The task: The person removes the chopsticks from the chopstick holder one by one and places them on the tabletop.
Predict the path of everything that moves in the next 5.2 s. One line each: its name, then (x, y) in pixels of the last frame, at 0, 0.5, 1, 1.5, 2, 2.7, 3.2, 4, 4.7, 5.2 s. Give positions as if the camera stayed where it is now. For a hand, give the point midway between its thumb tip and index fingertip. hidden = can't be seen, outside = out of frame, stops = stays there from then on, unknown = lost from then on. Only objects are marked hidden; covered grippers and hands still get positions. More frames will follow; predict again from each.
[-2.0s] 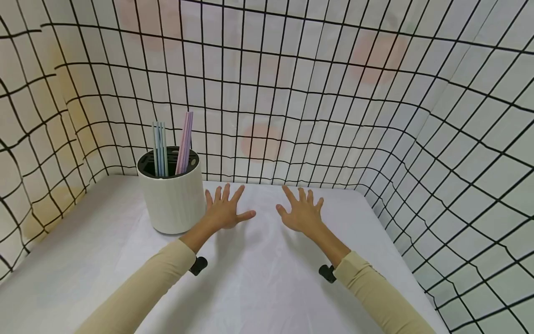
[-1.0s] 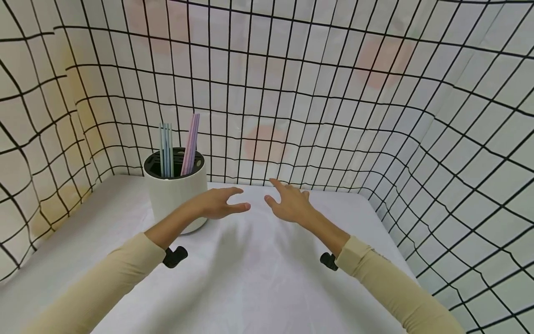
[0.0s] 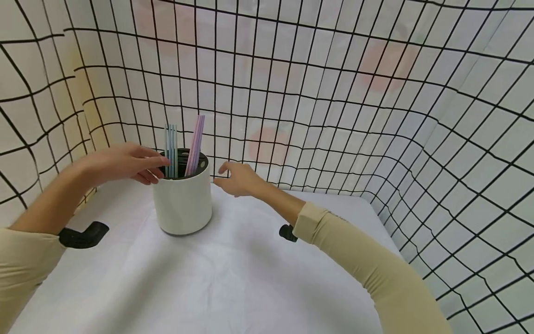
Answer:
white cylindrical chopstick holder: (182, 195) (182, 195) (182, 195) (182, 193) (181, 194) (183, 195) (189, 196) (219, 205) (254, 209) (257, 210)
left hand: (175, 165) (142, 150) (153, 158) (163, 159) (163, 160) (165, 160) (172, 162) (204, 169) (236, 174) (240, 174)
right hand: (221, 176) (211, 153) (210, 153) (208, 159) (207, 161) (209, 161) (217, 164) (249, 171) (281, 177) (285, 178)

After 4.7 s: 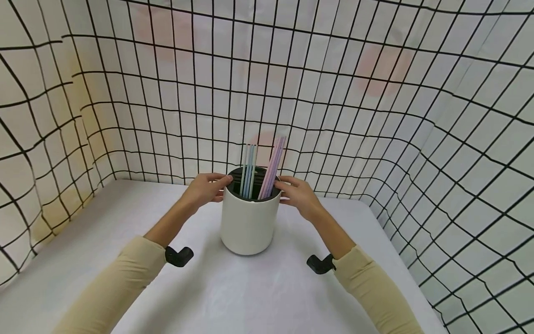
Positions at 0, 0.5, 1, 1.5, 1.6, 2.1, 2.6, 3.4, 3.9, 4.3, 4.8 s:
purple chopstick: (277, 167) (277, 167) (277, 167) (277, 167) (277, 167) (277, 167) (277, 167) (280, 168) (281, 164) (291, 147) (320, 149)
right hand: (279, 181) (282, 182) (283, 181) (282, 181) (283, 180) (284, 172) (281, 173) (281, 176) (283, 166) (294, 146) (324, 141)

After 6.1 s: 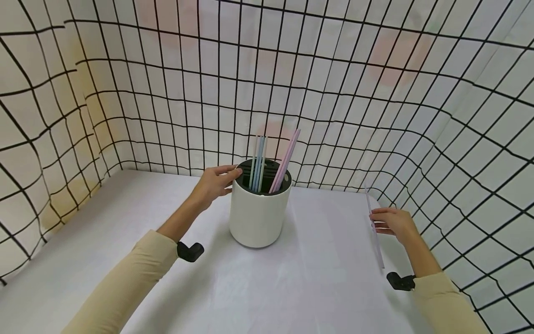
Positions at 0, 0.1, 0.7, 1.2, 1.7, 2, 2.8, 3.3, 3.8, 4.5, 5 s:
purple chopstick: (373, 223) (375, 229) (377, 240) (374, 242) stops
right hand: (373, 213) (375, 217) (373, 230) (370, 232) (370, 233) (369, 226) (332, 179) (302, 169) (290, 167) (289, 168) (295, 157)

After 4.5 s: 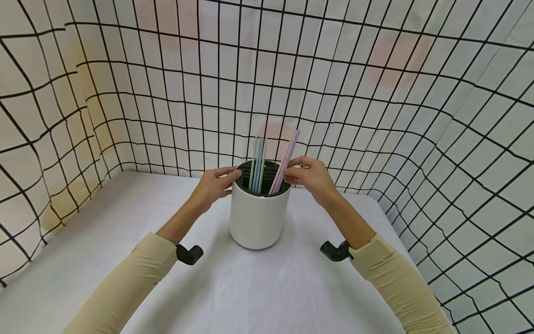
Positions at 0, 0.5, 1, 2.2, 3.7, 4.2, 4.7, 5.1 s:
purple chopstick: (288, 162) (291, 156) (311, 135) (344, 183) (369, 239) stops
right hand: (288, 169) (294, 158) (315, 132) (347, 169) (367, 227) (368, 230) stops

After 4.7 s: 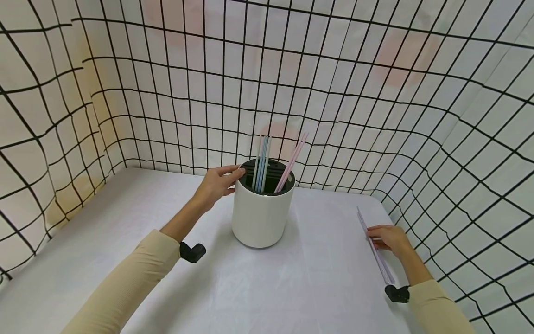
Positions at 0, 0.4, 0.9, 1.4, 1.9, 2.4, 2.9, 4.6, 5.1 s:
pink chopstick: (293, 162) (293, 162) (293, 162) (293, 162) (293, 162) (293, 162) (293, 162) (315, 142) (337, 139)
right hand: (371, 233) (371, 233) (371, 231) (362, 214) (339, 187) (312, 169) (298, 164) (321, 136) (345, 126)

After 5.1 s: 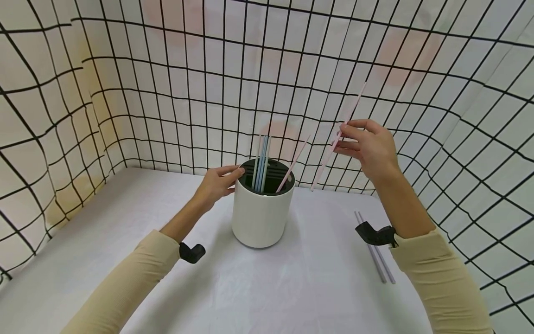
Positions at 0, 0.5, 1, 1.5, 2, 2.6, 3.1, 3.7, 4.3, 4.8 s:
pink chopstick: (337, 139) (346, 167) (358, 187) (362, 211) (365, 235) (367, 242) (367, 246) (364, 245) (364, 246) hidden
right hand: (345, 126) (353, 149) (360, 172) (361, 196) (363, 217) (364, 228) (365, 229) (366, 227) (348, 193) (318, 172)

